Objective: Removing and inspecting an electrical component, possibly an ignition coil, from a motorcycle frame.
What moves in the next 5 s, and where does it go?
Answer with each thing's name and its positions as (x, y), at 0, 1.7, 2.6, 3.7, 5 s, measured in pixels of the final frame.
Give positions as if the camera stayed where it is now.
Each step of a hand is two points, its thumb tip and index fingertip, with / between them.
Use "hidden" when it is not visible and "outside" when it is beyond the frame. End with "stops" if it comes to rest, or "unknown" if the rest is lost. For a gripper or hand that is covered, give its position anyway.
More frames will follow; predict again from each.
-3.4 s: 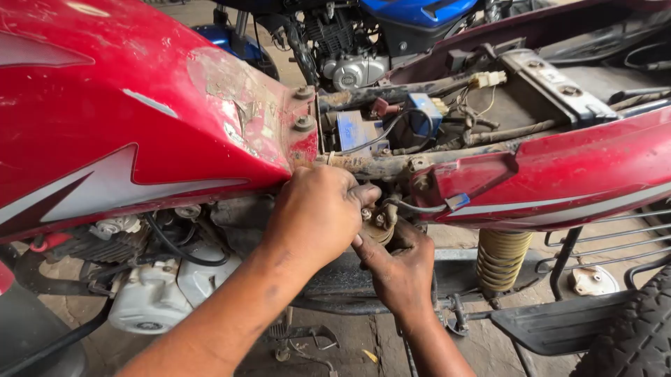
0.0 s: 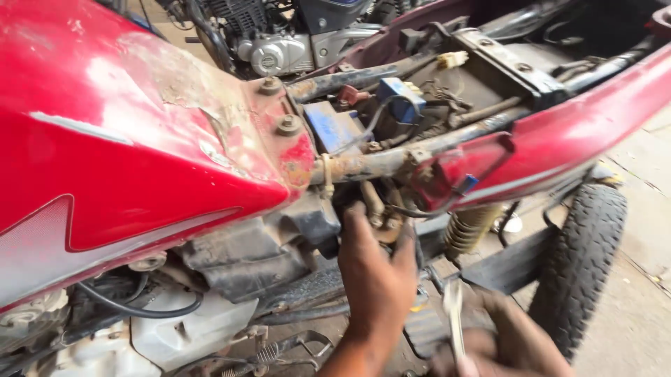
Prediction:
silver combination wrench: (457, 330) hidden (419, 274) (431, 259) (403, 273)
left hand: (413, 229)/(375, 206) (419, 224)/(379, 199) (395, 231)/(381, 197) (406, 225)/(377, 201) (390, 222)/(382, 204)

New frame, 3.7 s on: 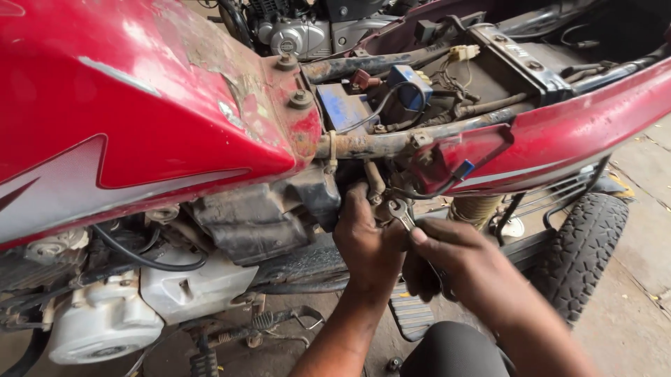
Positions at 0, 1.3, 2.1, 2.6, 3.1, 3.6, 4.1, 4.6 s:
cylindrical starter relay with two terminals: (386, 208) (388, 213) (396, 211) (385, 210) (384, 211) (393, 221) (404, 218) (431, 218)
silver combination wrench: (421, 244) (391, 254) (426, 216) (412, 212) (430, 224) (461, 252) (459, 216) (466, 222)
left hand: (400, 209)/(373, 183) (384, 205)/(379, 187) (399, 207)/(377, 184) (399, 206)/(382, 188) (402, 207)/(388, 194) (414, 208)/(393, 196) (415, 230)/(407, 205) (457, 223)/(445, 213)
right hand: (413, 232)/(413, 254) (395, 236)/(378, 238) (403, 219)/(406, 199) (394, 221)/(398, 196) (396, 221)/(393, 211) (418, 227)/(419, 207) (432, 210)/(417, 209) (438, 207)/(419, 212)

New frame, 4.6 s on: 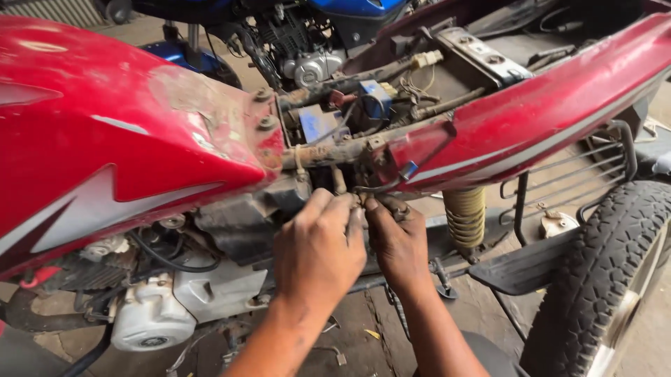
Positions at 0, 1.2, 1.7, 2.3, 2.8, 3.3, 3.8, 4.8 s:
cylindrical starter relay with two terminals: (354, 209) hidden hidden (344, 196) (342, 197) stops
silver combination wrench: (402, 214) hidden hidden (392, 196) (386, 194) (396, 189) (387, 194) (386, 193)
left hand: (357, 209)/(351, 202) (244, 253)/(238, 251) (339, 204)/(331, 201) (348, 198)/(330, 200) (350, 195)/(327, 195) (346, 196)/(339, 184) (336, 199)/(330, 194) (353, 194)/(325, 199)
right hand: (373, 201)/(360, 207) (251, 227)/(234, 236) (374, 184)/(362, 192) (369, 185)/(364, 203) (368, 185)/(364, 208) (371, 184)/(369, 204) (367, 189)/(360, 205) (367, 187)/(362, 209)

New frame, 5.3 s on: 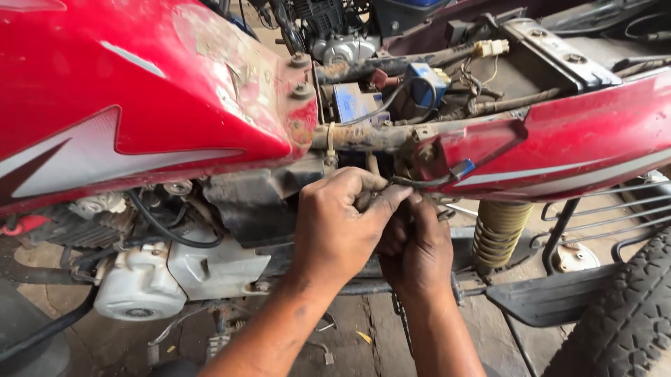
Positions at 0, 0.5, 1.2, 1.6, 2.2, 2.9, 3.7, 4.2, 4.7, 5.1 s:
cylindrical starter relay with two terminals: (375, 201) (372, 196) (366, 188) (364, 207) (369, 205) (351, 194) (346, 189) (346, 197) (340, 194) (337, 197)
silver combination wrench: (443, 213) (440, 202) (440, 197) hidden hidden hidden (430, 221) (403, 212) (372, 200) (341, 190)
left hand: (402, 189)/(384, 192) (335, 205)/(352, 192) (372, 204)/(352, 171) (364, 199)/(346, 161) (358, 211)/(348, 176) (363, 208)/(353, 192) (367, 195)/(359, 194) (371, 210)/(345, 189) (360, 215)/(331, 192) (351, 209)/(327, 190)
right hand: (417, 193)/(409, 216) (402, 186)/(401, 197) (407, 190)/(404, 187) (406, 191)/(400, 188) (403, 196)/(396, 189) (410, 193)/(402, 212) (398, 199)/(394, 216) unknown

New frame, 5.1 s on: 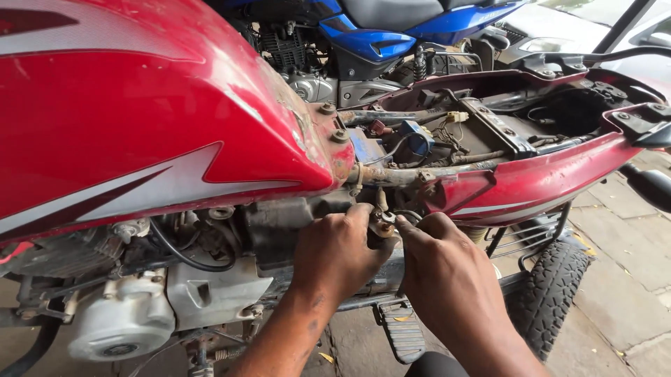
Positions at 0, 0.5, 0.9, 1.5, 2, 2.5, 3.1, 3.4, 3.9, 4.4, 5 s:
cylindrical starter relay with two terminals: (382, 227) (380, 225) (377, 226) (379, 223) (380, 225) (384, 226) (384, 222) (385, 223) (393, 234) (396, 232) (408, 221)
silver combination wrench: (398, 222) (399, 220) (392, 215) (397, 211) (392, 220) (401, 213) (405, 217) (406, 217) (448, 232) (492, 248) (456, 214)
left hand: (397, 237)/(369, 221) (398, 235)/(369, 226) (388, 226)/(364, 228) (402, 230)/(375, 223) (395, 226)/(369, 219) (390, 228)/(371, 208) (405, 222)/(372, 225) (403, 226)/(376, 228) (431, 251)/(377, 218) (408, 246)/(386, 217) (414, 232)/(389, 211)
right hand: (410, 250)/(395, 216) (409, 236)/(390, 215) (397, 227)/(397, 223) (415, 222)/(407, 210) (405, 248)/(396, 241) (415, 240)/(401, 223) (404, 222)/(417, 221) (413, 219)/(433, 226) (411, 198)/(443, 214) (494, 254)/(481, 276) (464, 221)/(458, 217)

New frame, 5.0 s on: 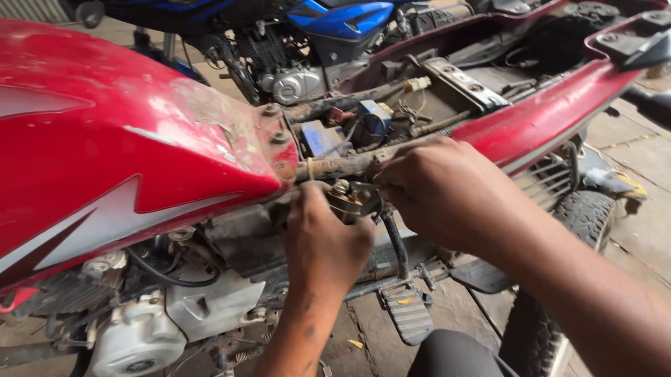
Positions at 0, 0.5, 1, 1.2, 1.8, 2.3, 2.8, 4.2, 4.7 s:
cylindrical starter relay with two terminals: (346, 203) (346, 205) (344, 206) (343, 208) (342, 211) (333, 212) (321, 210) stops
silver combination wrench: (375, 188) hidden hidden hidden hidden (340, 208) (348, 204) (324, 183) hidden
left hand: (352, 213)/(326, 197) (349, 212)/(330, 205) (344, 214)/(322, 195) (357, 213)/(339, 210) (341, 221)/(330, 213) (348, 211)/(324, 211) (346, 222)/(326, 214) (351, 220)/(321, 217) (346, 217)/(323, 210)
right hand: (383, 194)/(381, 191) (366, 177)/(364, 173) (337, 212)/(327, 200) (337, 228)/(325, 212) (372, 217)/(381, 218) (374, 232)/(371, 218) (389, 216)/(353, 186) (312, 145)/(317, 139) (281, 149)/(300, 143)

